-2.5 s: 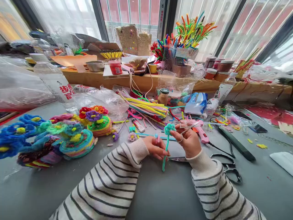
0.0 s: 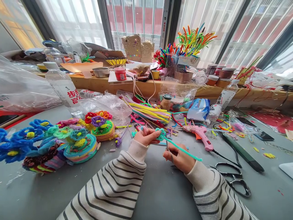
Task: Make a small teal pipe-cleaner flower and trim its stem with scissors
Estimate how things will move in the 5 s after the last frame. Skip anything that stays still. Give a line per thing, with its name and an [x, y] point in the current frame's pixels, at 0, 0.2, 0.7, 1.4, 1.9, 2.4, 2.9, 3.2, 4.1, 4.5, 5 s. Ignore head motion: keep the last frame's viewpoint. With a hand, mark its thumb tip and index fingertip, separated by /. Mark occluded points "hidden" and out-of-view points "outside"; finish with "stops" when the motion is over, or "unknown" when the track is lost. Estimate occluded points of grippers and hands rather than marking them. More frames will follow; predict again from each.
right hand: [162, 152]/[171, 160] [161, 151]/[171, 161] [162, 149]/[170, 159] [162, 153]/[166, 159] [167, 154]/[169, 163] [164, 153]/[171, 161] [176, 157]/[177, 167] [174, 160]/[175, 166] [169, 151]/[174, 161] [171, 155]/[170, 162] [167, 154]/[172, 162]

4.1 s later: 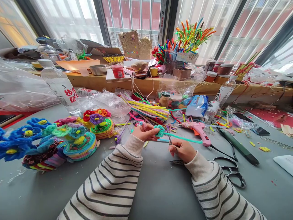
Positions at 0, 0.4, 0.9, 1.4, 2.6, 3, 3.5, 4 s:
left hand: [161, 130]/[157, 131] [163, 132]/[156, 133] [163, 132]/[156, 133] [159, 127]/[156, 127] [162, 132]/[154, 126] [162, 131]/[153, 125] stops
right hand: [167, 147]/[173, 156] [170, 150]/[168, 158] [166, 150]/[171, 157] [171, 142]/[169, 152] [162, 149]/[177, 153] [164, 152]/[170, 153] [161, 156]/[172, 154] [162, 150]/[177, 155]

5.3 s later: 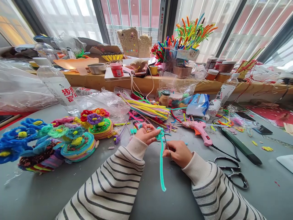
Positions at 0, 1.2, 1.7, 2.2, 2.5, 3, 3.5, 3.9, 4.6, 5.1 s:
teal pipe-cleaner flower with long stem: [161, 135] [159, 135] [160, 133] [158, 132] [158, 131] [158, 131] [157, 131] [153, 129] [162, 144] [165, 140]
small silver scissors: [167, 145] [166, 146] [167, 145] [168, 144] [166, 148] [166, 147] [167, 147] [171, 137] [178, 134] [182, 131]
left hand: [161, 130]/[152, 129] [162, 131]/[151, 126] [162, 130]/[150, 126] [160, 128]/[149, 126] [160, 127]/[147, 125] [161, 128]/[147, 125] [160, 128]/[146, 126] [156, 124]/[143, 122] [170, 146]/[160, 134] [167, 141]/[156, 132]
right hand: [160, 151]/[170, 155] [158, 154]/[165, 154] [159, 151]/[170, 153] [160, 146]/[169, 155] [161, 155]/[166, 158] [162, 152]/[166, 159] [160, 148]/[171, 159] [163, 142]/[171, 153] [166, 140]/[167, 142] [171, 135]/[171, 140]

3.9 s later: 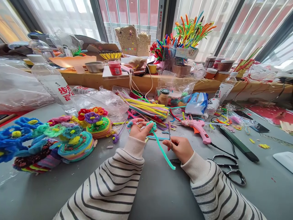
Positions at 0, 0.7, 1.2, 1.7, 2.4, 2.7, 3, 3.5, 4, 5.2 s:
teal pipe-cleaner flower with long stem: [152, 128] [161, 143] [164, 138] [160, 132] [159, 132] [160, 131] [159, 132] [159, 131] [161, 132] [158, 132]
small silver scissors: [170, 136] [177, 132] [181, 130] [170, 144] [171, 143] [171, 144] [170, 145] [167, 143] [168, 144] [172, 141]
left hand: [155, 123]/[142, 122] [169, 145]/[159, 133] [167, 140]/[156, 131] [164, 133]/[153, 124] [162, 133]/[151, 127] [162, 132]/[151, 127] [162, 133]/[151, 127] [163, 131]/[150, 126] [164, 133]/[152, 126] [160, 133]/[149, 127]
right hand: [162, 141]/[170, 152] [165, 139]/[166, 141] [170, 134]/[170, 139] [170, 152]/[172, 155] [165, 152]/[179, 153] [166, 155]/[174, 155] [163, 154]/[177, 153] [163, 150]/[170, 156] [166, 150]/[169, 158] [166, 150]/[177, 153]

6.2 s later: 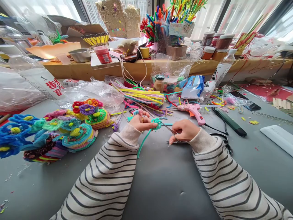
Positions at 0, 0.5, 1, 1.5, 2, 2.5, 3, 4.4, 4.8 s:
teal pipe-cleaner flower with long stem: [156, 124] [156, 125] [157, 127] [157, 128] [161, 133] [173, 112] [160, 120] [158, 118] [153, 115]
small silver scissors: [170, 130] [170, 128] [171, 131] [172, 123] [172, 118] [190, 109] [177, 115] [174, 115] [163, 127]
left hand: [158, 125]/[147, 124] [159, 126]/[149, 119] [158, 128]/[151, 118] [159, 128]/[152, 118] [164, 135]/[156, 121] [153, 115]/[149, 113] [162, 119]/[160, 120] [160, 117]/[158, 117] [156, 114]/[153, 115]
right hand: [168, 141]/[181, 136] [173, 135]/[183, 135] [170, 146]/[182, 138] [169, 131]/[182, 134] [164, 128]/[165, 131] [179, 110]/[179, 114] [166, 118]/[165, 120] [166, 115]/[166, 121] [163, 133]/[158, 137]

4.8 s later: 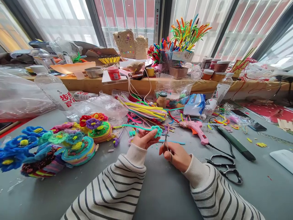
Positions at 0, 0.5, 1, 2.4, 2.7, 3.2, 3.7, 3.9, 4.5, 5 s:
teal pipe-cleaner flower with long stem: [157, 131] [158, 132] [156, 131] [156, 132] [158, 134] [159, 135] [157, 133] [157, 134] [158, 134] [158, 140]
left hand: [159, 131]/[156, 132] [160, 133]/[157, 132] [159, 132]/[155, 131] [159, 133]/[149, 130] [161, 135]/[153, 132] [161, 136]/[154, 133] [159, 133]/[152, 131] [160, 135]/[154, 131] [160, 135]/[150, 128] [161, 139]/[151, 130]
right hand: [166, 153]/[161, 156] [162, 154]/[165, 161] [159, 151]/[171, 161] [162, 150]/[176, 159] [166, 151]/[169, 157] [161, 154]/[171, 160] [164, 151]/[169, 158] [161, 154]/[168, 159] [160, 155]/[169, 160] [165, 160]/[180, 159]

